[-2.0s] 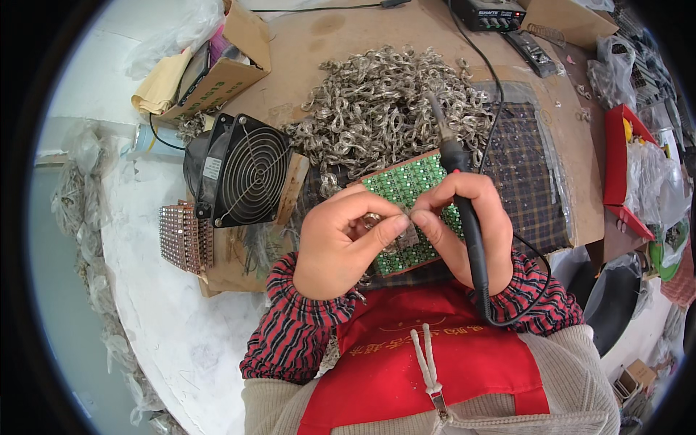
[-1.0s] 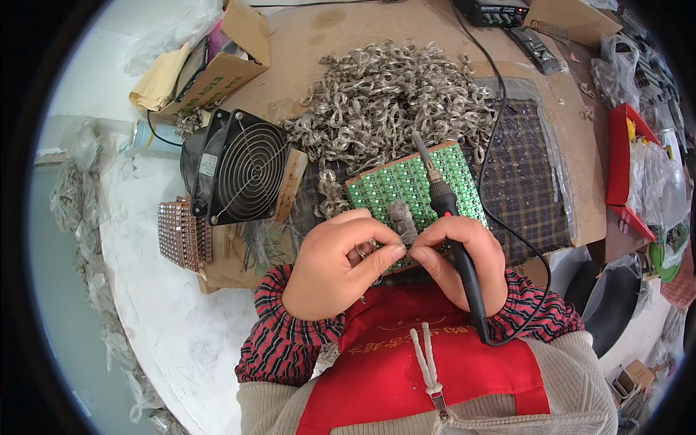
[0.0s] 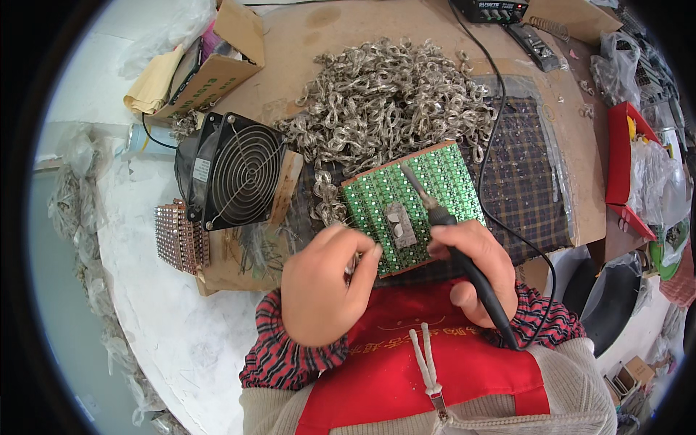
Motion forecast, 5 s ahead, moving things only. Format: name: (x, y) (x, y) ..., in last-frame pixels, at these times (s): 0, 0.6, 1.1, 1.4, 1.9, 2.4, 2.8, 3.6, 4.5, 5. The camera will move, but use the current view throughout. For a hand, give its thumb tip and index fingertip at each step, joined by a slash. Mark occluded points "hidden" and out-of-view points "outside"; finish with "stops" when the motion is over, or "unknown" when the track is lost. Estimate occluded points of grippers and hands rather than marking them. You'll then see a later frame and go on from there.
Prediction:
black soldering iron: (457, 252) (465, 306) (466, 305) (459, 301) (470, 301) (523, 238) (513, 214) (475, 110) (471, 192) (469, 198)
small coiled silver wire: hidden hidden hidden hidden hidden hidden (392, 106) (409, 129) (391, 210) (386, 213)
left hand: (374, 253)/(367, 252) (377, 253)/(370, 253) (378, 255)/(369, 255) (378, 256)/(369, 256) (378, 256)/(371, 257) (421, 136)/(403, 129) (396, 110)/(387, 119) (398, 127)/(396, 127) (392, 208)/(391, 165) (391, 223)/(385, 187)
right hand: (434, 294)/(436, 239) (446, 309)/(441, 305) (447, 307)/(443, 304) (444, 303)/(440, 300) (450, 304)/(448, 299) (493, 261)/(505, 234) (488, 218)/(488, 189) (417, 118)/(438, 84) (405, 218)/(431, 193) (402, 222)/(433, 192)

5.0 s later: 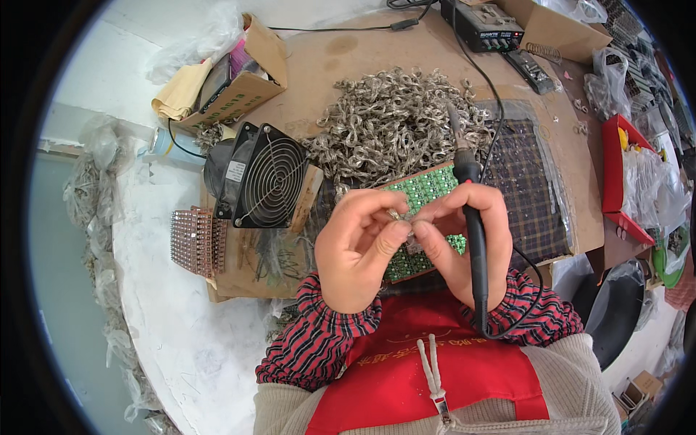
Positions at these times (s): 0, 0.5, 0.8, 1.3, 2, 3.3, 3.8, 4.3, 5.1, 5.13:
black soldering iron: (472, 203) (488, 199) (483, 202) (468, 228) (460, 237) (475, 312) (477, 309) (472, 307) (497, 272) (499, 268)
small coiled silver wire: (400, 217) (402, 236) (394, 234) (370, 243) (376, 264) (370, 289) (369, 290) (371, 292) hidden hidden
left hand: (405, 227)/(400, 196) (400, 232)/(407, 225) (409, 237)/(410, 225) (396, 241)/(388, 242) (400, 264)/(396, 262) (389, 273)/(384, 272) (389, 275)/(384, 272) (388, 278)/(383, 275) (377, 218)/(369, 215) (378, 197)/(368, 199)
right hand: (414, 227)/(440, 198) (434, 221)/(460, 196) (436, 223)/(454, 202) (430, 241)/(441, 228) (422, 259)/(431, 235) (457, 316)/(456, 310) (459, 314)/(457, 307) (454, 312)/(452, 305) (481, 285)/(483, 270) (483, 280)/(487, 264)

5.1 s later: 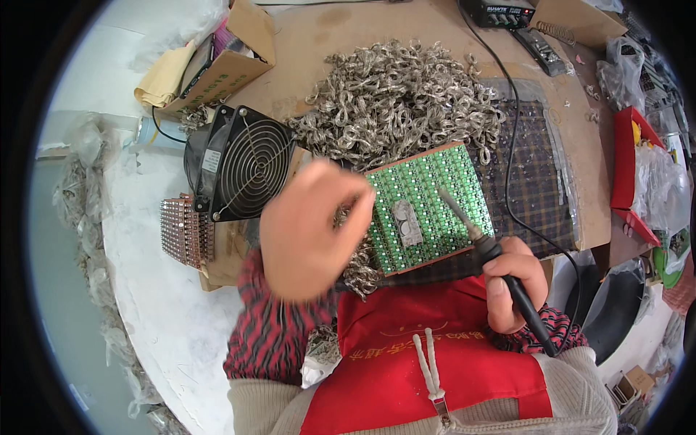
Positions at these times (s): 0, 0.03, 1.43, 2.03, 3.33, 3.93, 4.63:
black soldering iron: (500, 271) (503, 267) (479, 140) (488, 159) (487, 175) (473, 195) (467, 208)
small coiled silver wire: hidden hidden (402, 137) (403, 173) (404, 217) (371, 226) (367, 233)
left hand: (369, 206)/(361, 202) (370, 182)/(360, 184) (395, 144)/(399, 137) (409, 185)/(399, 180) (384, 218)/(402, 200) (402, 224)/(402, 212) (390, 235)/(380, 231)
right hand: (482, 283)/(485, 269) (485, 278)/(490, 262) (417, 158)/(445, 114) (423, 180)/(447, 151) (430, 187)/(454, 176) (412, 217)/(435, 198) (426, 226)/(442, 207)

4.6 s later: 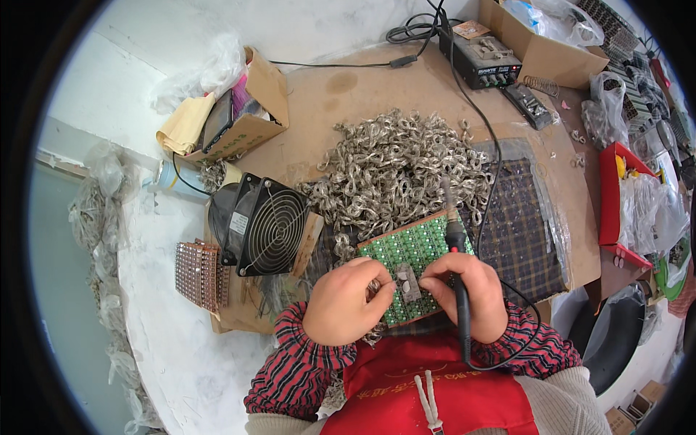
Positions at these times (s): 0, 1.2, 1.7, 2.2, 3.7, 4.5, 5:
black soldering iron: (459, 266) (467, 361) (471, 360) (471, 360) (478, 324) (471, 352) (482, 353)
small coiled silver wire: (373, 289) (374, 330) (374, 331) (375, 330) hidden (375, 330) (376, 331)
left hand: (392, 291)/(383, 287) (389, 322)/(384, 321) (390, 323)/(385, 322) (389, 325)/(383, 323) (390, 322)/(383, 313) (388, 330)/(374, 322) (389, 336)/(377, 324)
right hand: (424, 283)/(437, 267) (449, 363)/(447, 359) (455, 363)/(452, 356) (451, 364)/(450, 357) (459, 341)/(460, 322) (454, 362)/(449, 348) (466, 359)/(461, 349)

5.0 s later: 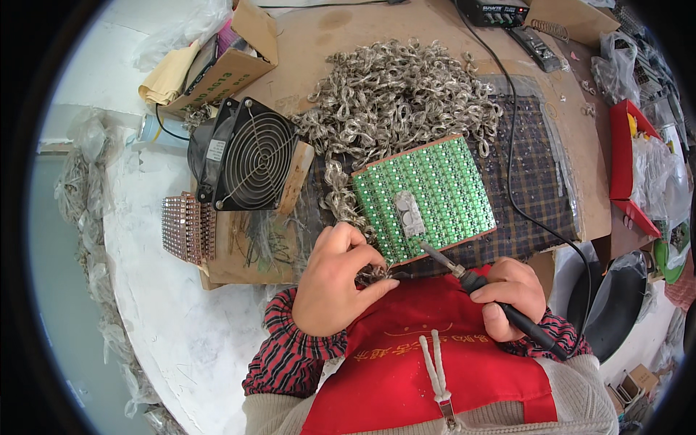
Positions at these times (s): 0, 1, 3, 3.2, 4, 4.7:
black soldering iron: (495, 301) (480, 308) (487, 305) stops
right hand: (476, 308)/(471, 295) (458, 312)/(455, 301) (468, 309)/(465, 299) stops

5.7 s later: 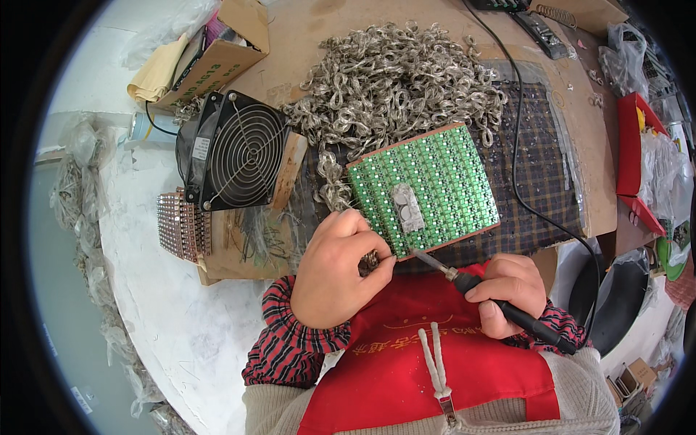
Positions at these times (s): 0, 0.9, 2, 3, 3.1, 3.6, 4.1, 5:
black soldering iron: (493, 301) (509, 259) (500, 207) (465, 206) (467, 204) (465, 209) (467, 221) (496, 201)
narrow green circuit board strip: (371, 210) (371, 210) (409, 188) (282, 322) (290, 312) hidden hidden hidden
green circuit board panel: (434, 189) (434, 189) (453, 171) (448, 165) (450, 163) (452, 164) (447, 175) (445, 182)
green circuit board panel: hidden hidden hidden (385, 205) (385, 205) (385, 205) (385, 205) (393, 218)
small gray solder block: (408, 208) (408, 208) (450, 183) (431, 192) (433, 190) (432, 189) (428, 216) (429, 201)
left hand: (387, 263)/(377, 259) (378, 247)/(369, 240) (376, 127)/(383, 133) (261, 314)/(269, 312) (268, 305)/(273, 302) (263, 299)/(256, 295) (338, 251)/(341, 246) (387, 170)/(378, 149)
right hand: (472, 304)/(468, 291) (480, 283)/(486, 254) (436, 261)/(459, 221) (427, 238)/(435, 216) (430, 235)/(437, 215) (428, 239)/(435, 219) (431, 248)/(434, 233) (457, 247)/(468, 203)

